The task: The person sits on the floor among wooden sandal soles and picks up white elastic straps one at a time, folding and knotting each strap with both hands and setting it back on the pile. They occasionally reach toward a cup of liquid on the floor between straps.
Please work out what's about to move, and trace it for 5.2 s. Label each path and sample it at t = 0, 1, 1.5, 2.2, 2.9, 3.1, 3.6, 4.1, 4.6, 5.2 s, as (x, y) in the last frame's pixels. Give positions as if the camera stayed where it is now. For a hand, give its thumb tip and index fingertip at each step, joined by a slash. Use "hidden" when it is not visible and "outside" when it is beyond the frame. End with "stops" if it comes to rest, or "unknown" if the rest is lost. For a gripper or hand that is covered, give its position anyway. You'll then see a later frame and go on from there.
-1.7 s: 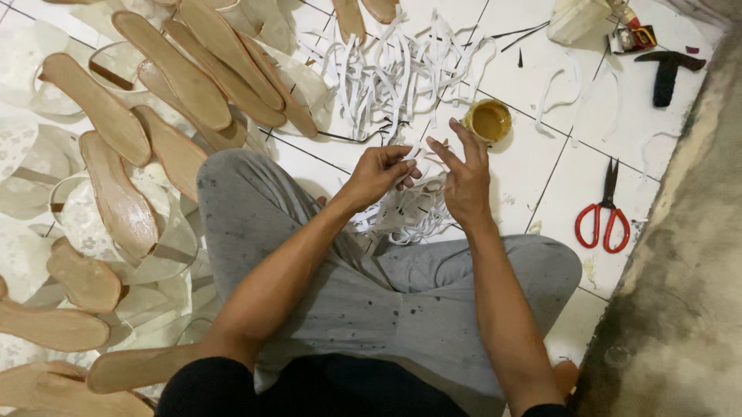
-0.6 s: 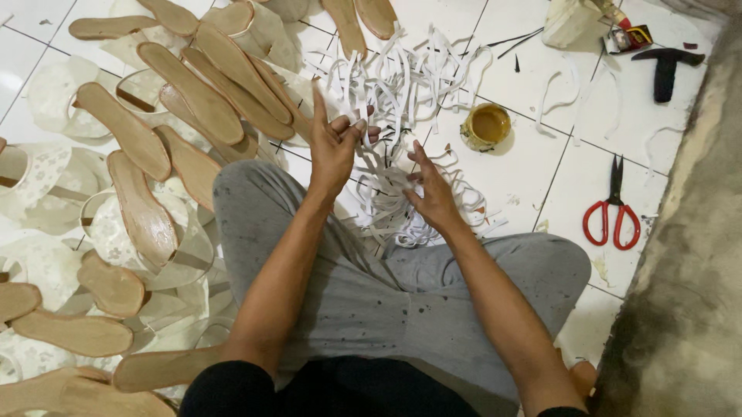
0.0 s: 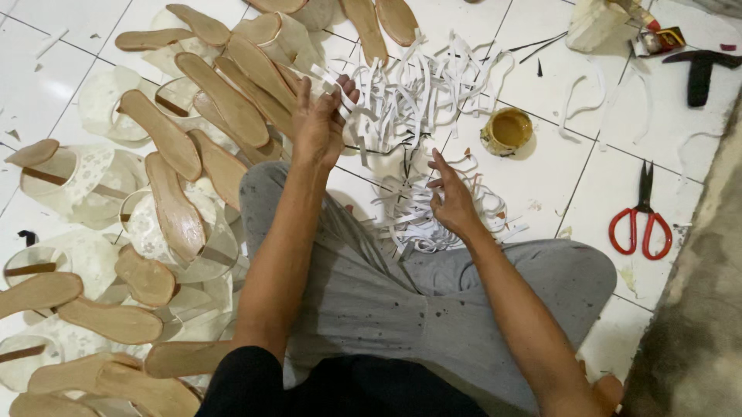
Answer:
white elastic strap: (335, 88) (392, 140) (400, 171) (398, 173) (372, 77) (383, 84) (377, 86) hidden hidden hidden
left hand: (333, 94)/(303, 78) (385, 138)/(377, 115) (389, 145)/(377, 124) (388, 141)/(377, 121) (368, 81)/(371, 57) (379, 89)/(377, 60) (373, 104)/(360, 62) (382, 100)/(352, 50) (386, 66)/(351, 27) (425, 159)/(435, 151)
right hand: (435, 197)/(434, 150) (441, 165)/(468, 128) (458, 164)/(452, 135) (443, 169)/(445, 141) (469, 167)/(506, 140) (467, 167)/(500, 138) (458, 174)/(488, 143) (458, 170)/(487, 136) (464, 169)/(489, 136) (457, 186)/(477, 152)

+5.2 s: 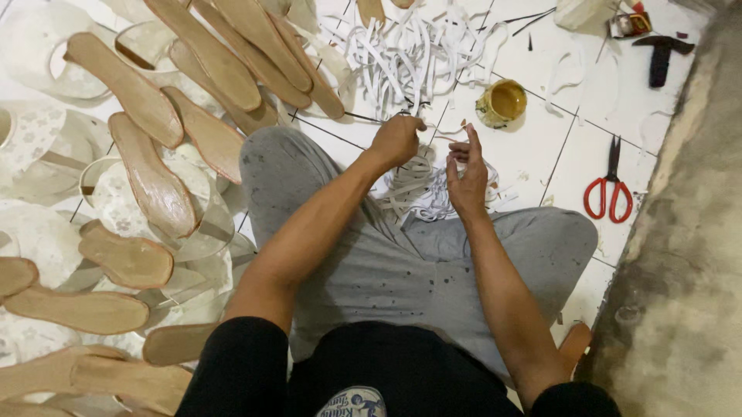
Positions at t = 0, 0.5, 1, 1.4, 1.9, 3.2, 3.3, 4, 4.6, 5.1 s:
white elastic strap: (431, 130) (429, 125) (485, 150) (469, 139) (460, 169) (454, 158) (452, 162) (437, 153) (433, 153) (423, 134)
left hand: (417, 130)/(427, 121) (432, 110)/(441, 97) (515, 115)/(526, 98) (468, 125)/(475, 110) (453, 165)/(459, 154) (453, 150)/(452, 143) (447, 137)/(446, 132) (441, 141)/(442, 132) (439, 142)/(446, 131) (413, 104)/(386, 71)
right hand: (448, 157)/(471, 123) (458, 159)/(489, 121) (533, 167)/(569, 135) (517, 178)/(560, 152) (495, 180)/(542, 144) (459, 172)/(488, 131) (449, 187)/(473, 138) (515, 134)/(501, 108) (492, 150)/(473, 115) (446, 155)/(481, 116)

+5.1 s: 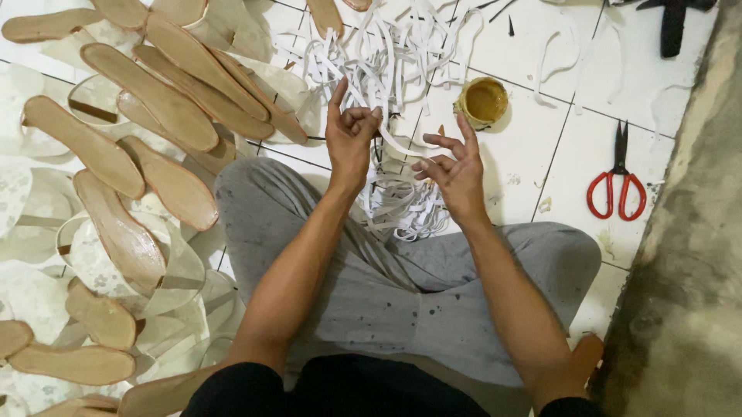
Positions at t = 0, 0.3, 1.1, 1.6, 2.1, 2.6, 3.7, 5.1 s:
white elastic strap: (397, 144) (402, 144) (445, 157) (431, 153) (435, 157) (436, 147) hidden hidden
left hand: (380, 115)/(349, 82) (378, 113)/(355, 84) (433, 168)/(439, 152) (416, 150)/(399, 102) (427, 164)/(430, 125) (417, 157)/(400, 102) (466, 158)/(471, 143) (435, 172)/(439, 149)
right hand: (423, 164)/(460, 116) (443, 152)/(478, 106) (461, 135)/(477, 100) (500, 140)/(484, 130) (443, 149)/(472, 107) (465, 152)/(444, 121) (554, 142)/(585, 115) (443, 153)/(469, 116)

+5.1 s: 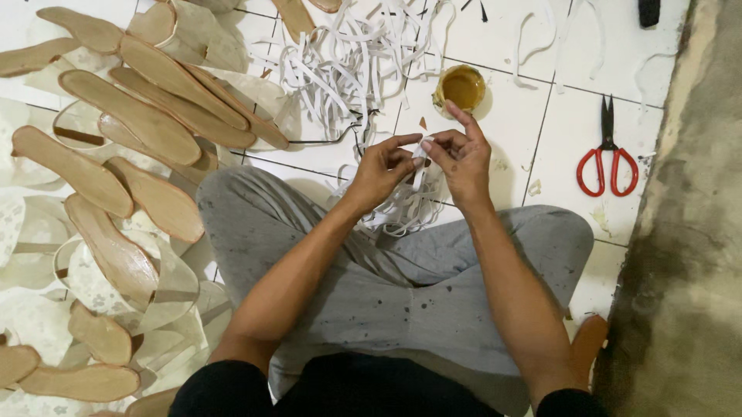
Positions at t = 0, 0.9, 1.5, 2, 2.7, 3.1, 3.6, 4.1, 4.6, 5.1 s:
white elastic strap: (420, 162) (427, 154) (433, 156) (410, 135) (414, 136) (411, 133) (370, 133) (411, 148) (418, 146) (419, 149)
left hand: (418, 164)/(421, 142) (425, 173)/(430, 159) (428, 168)/(437, 160) (403, 144)/(403, 128) (404, 149)/(409, 130) (406, 150)/(404, 119) (351, 114)/(332, 98) (372, 126)/(344, 92) (419, 162)/(418, 133) (419, 162)/(422, 151)
right hand: (424, 145)/(446, 106) (438, 141)/(470, 96) (446, 137)/(489, 94) (486, 115)/(464, 87) (454, 142)/(422, 111) (459, 147)/(428, 117) (399, 161)/(429, 110) (422, 154)/(440, 102) (425, 150)/(460, 95) (428, 148)/(461, 101)

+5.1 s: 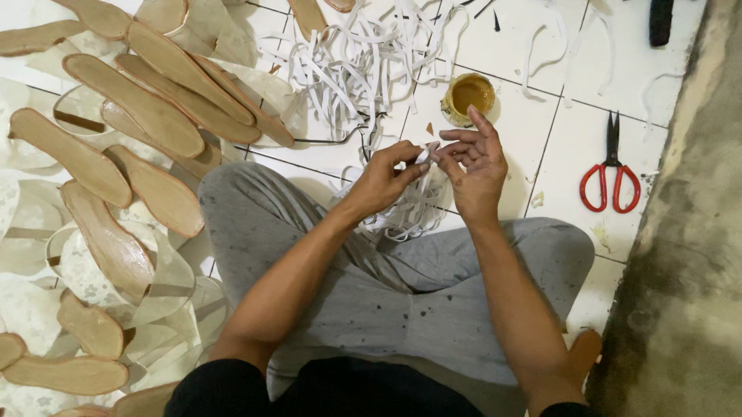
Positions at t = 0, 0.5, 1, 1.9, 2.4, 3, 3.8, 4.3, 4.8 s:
white elastic strap: (427, 155) (427, 163) (424, 166) (431, 163) (410, 162) (406, 157) (319, 69) hidden hidden
left hand: (426, 168)/(428, 157) (425, 171)/(426, 176) (425, 176)/(429, 182) (429, 171)/(436, 158) (410, 155)/(416, 144) (405, 150)/(409, 132) (333, 71)/(300, 19) (383, 149)/(384, 122) (374, 136)/(383, 119)
right hand: (435, 154)/(472, 109) (429, 161)/(455, 109) (425, 159)/(453, 116) (434, 151)/(466, 110) (455, 159)/(425, 135) (455, 154)/(421, 132) (486, 141)/(488, 112) (469, 154)/(475, 122) (406, 195)/(393, 158)

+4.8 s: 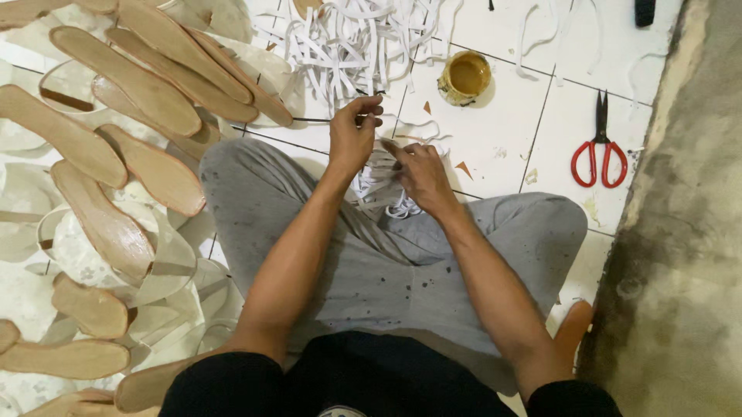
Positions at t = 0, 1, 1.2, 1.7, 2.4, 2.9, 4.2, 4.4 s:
white elastic strap: hidden (412, 127) (416, 128) (396, 132) (418, 126) (405, 133) (384, 127) (386, 122)
left hand: (371, 117)/(379, 100) (387, 114)/(388, 101) (392, 120)/(398, 104) (389, 125)/(394, 110) (395, 119)/(399, 112) (386, 114)/(395, 112) (336, 100)/(330, 79) (334, 100)/(328, 80)
right hand: (403, 175)/(390, 137) (452, 133)/(490, 97) (452, 133)/(484, 94) (401, 161)/(405, 118) (445, 137)/(485, 93) (413, 152)/(438, 103) (436, 145)/(449, 111) (435, 148)/(452, 106)

